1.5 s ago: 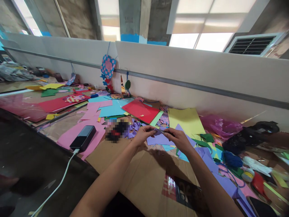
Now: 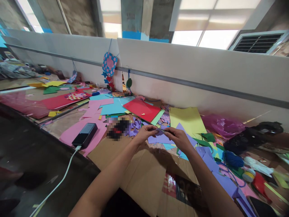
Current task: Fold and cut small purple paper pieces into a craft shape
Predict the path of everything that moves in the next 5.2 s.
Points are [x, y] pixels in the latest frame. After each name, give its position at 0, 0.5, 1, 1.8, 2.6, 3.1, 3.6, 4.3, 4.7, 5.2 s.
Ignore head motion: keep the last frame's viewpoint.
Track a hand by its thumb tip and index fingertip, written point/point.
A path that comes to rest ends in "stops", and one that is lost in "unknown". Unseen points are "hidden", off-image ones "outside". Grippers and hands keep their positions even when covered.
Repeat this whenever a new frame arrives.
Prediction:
small folded purple paper piece: [160, 130] [160, 131] [160, 131] [160, 130] [159, 132] [155, 127] [151, 123] [156, 129] stops
left hand: [160, 132]/[159, 131] [160, 129]/[158, 130] [161, 133]/[160, 131] [158, 127]/[158, 126] [161, 130]/[159, 131] [156, 128]/[155, 125] [150, 121]/[150, 121] [157, 128]/[155, 128] [159, 131]/[156, 131] [159, 131]/[157, 130]

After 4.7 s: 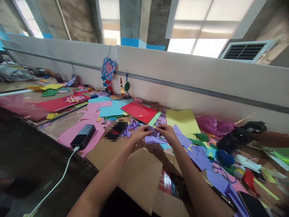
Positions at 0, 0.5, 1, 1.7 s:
left hand: [155, 132]/[152, 131] [155, 131]/[153, 131] [153, 128]/[149, 126] [152, 127]/[151, 126]
right hand: [155, 128]/[156, 129] [156, 129]/[157, 129] [159, 125]/[161, 125] [158, 124]/[160, 125]

